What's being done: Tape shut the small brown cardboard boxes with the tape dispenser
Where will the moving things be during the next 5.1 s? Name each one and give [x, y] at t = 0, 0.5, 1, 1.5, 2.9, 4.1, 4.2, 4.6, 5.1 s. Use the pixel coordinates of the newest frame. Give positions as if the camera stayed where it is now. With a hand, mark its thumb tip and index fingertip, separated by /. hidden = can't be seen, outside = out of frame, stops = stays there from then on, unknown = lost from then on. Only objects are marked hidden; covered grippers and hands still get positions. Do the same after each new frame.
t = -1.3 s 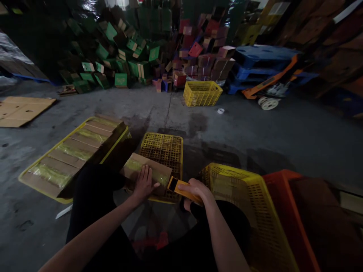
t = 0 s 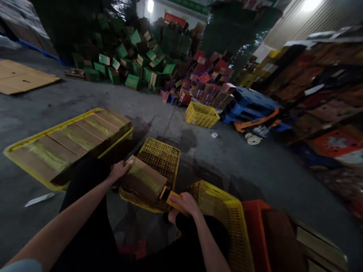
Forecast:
small brown cardboard box: [145, 181] [156, 185] [151, 188] [139, 189] [149, 184] [154, 188] stops
yellow-orange tape dispenser: [175, 201] [186, 202] [170, 190] [166, 183] [173, 194] [178, 204] [178, 204] [185, 209] [184, 209]
left hand: [131, 161]/[125, 167] [138, 165]/[137, 175] [137, 161]/[142, 168] [142, 194]/[150, 168] [150, 201]/[158, 177] [156, 200]/[165, 184] [155, 196]/[165, 184] [156, 203]/[164, 185] [159, 211]/[169, 188]
right hand: [171, 196]/[178, 203] [185, 196]/[194, 206] [167, 182]/[177, 194] [161, 174]/[168, 186] [170, 188]/[175, 198] [176, 195]/[180, 206] [175, 196]/[179, 207] [182, 200]/[187, 212] [181, 202]/[186, 213]

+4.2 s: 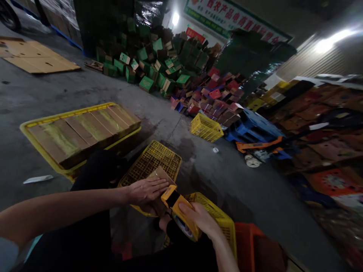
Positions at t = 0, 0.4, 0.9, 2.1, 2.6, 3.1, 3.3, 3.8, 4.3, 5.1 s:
small brown cardboard box: [158, 190] [160, 190] [159, 190] [158, 189] [159, 190] [154, 191] [151, 190] [146, 190] [149, 197] [148, 195]
yellow-orange tape dispenser: [180, 211] [186, 217] [184, 217] [189, 226] [190, 229] [178, 222] [179, 221] [166, 205] [161, 200] [156, 192]
left hand: [157, 199]/[169, 189] [157, 206]/[168, 189] [159, 214]/[173, 194] [161, 204]/[174, 198] [160, 217]/[175, 196] [152, 173]/[152, 180] [147, 172]/[148, 182] [141, 168]/[142, 175] [134, 188]/[147, 173] [136, 186]/[147, 175]
right hand: [179, 202]/[180, 215] [185, 208]/[186, 221] [184, 209]/[186, 222] [191, 220]/[190, 229] [186, 218]/[191, 231] [176, 213]/[177, 220] [178, 213]/[179, 219] [166, 198]/[169, 206] unknown

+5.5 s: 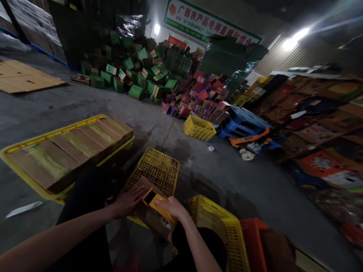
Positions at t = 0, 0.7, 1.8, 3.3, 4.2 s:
small brown cardboard box: [152, 209] [153, 205] [152, 203] [152, 196] [152, 195]
yellow-orange tape dispenser: [159, 206] [168, 214] hidden [173, 220] [178, 226]
left hand: [137, 208]/[149, 193] [141, 212]/[150, 194] [144, 211]/[153, 194] [149, 212]/[159, 193] [151, 220]/[163, 200]
right hand: [157, 201]/[161, 209] [165, 208]/[167, 214] unknown

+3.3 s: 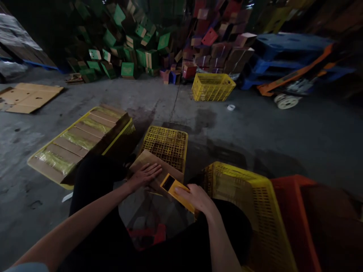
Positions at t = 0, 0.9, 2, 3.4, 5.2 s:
yellow-orange tape dispenser: [179, 193] [185, 198] [185, 197] [187, 199] [188, 192]
left hand: [155, 189]/[161, 169] [159, 195]/[166, 176] [160, 198]/[168, 174] [160, 201]/[171, 181] [137, 155]/[135, 159]
right hand: [177, 189]/[184, 196] [183, 194]/[188, 199] [184, 192]/[190, 200] [185, 195]/[191, 201] [185, 188]/[191, 194]

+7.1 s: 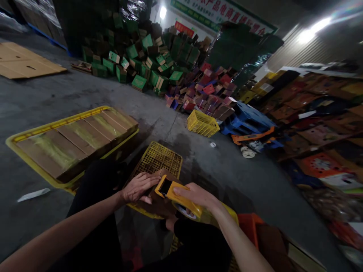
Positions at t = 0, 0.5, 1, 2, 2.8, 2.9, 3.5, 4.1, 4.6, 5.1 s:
yellow-orange tape dispenser: [178, 196] [181, 197] [178, 199] [183, 203] [192, 208] [192, 209] [196, 211] [198, 216] [203, 223] hidden
left hand: [151, 205]/[161, 180] [150, 205]/[159, 185] [148, 204]/[159, 187] [155, 211]/[166, 191] [154, 213]/[167, 191] [155, 215]/[168, 192] [160, 215]/[175, 191] [159, 217]/[179, 200] [162, 223]/[180, 202] [158, 187]/[158, 170]
right hand: [174, 188]/[180, 200] [177, 190]/[185, 203] [174, 191]/[182, 202] [179, 196]/[186, 206] [189, 200]/[193, 210] [188, 201]/[193, 211] [195, 204]/[197, 214] [196, 209]/[199, 219] [203, 217]/[205, 225] unknown

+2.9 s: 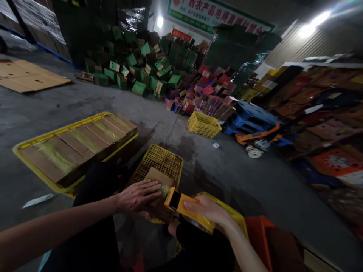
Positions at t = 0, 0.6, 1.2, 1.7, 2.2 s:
yellow-orange tape dispenser: [188, 209] [192, 212] [195, 217] [201, 224] hidden
left hand: [150, 217]/[163, 192] [157, 217]/[171, 191] [155, 219]/[175, 201] [158, 225]/[176, 202] [154, 188]/[154, 171]
right hand: [183, 200]/[189, 211] [191, 204]/[195, 215] [193, 209]/[196, 220] [201, 218]/[203, 226] unknown

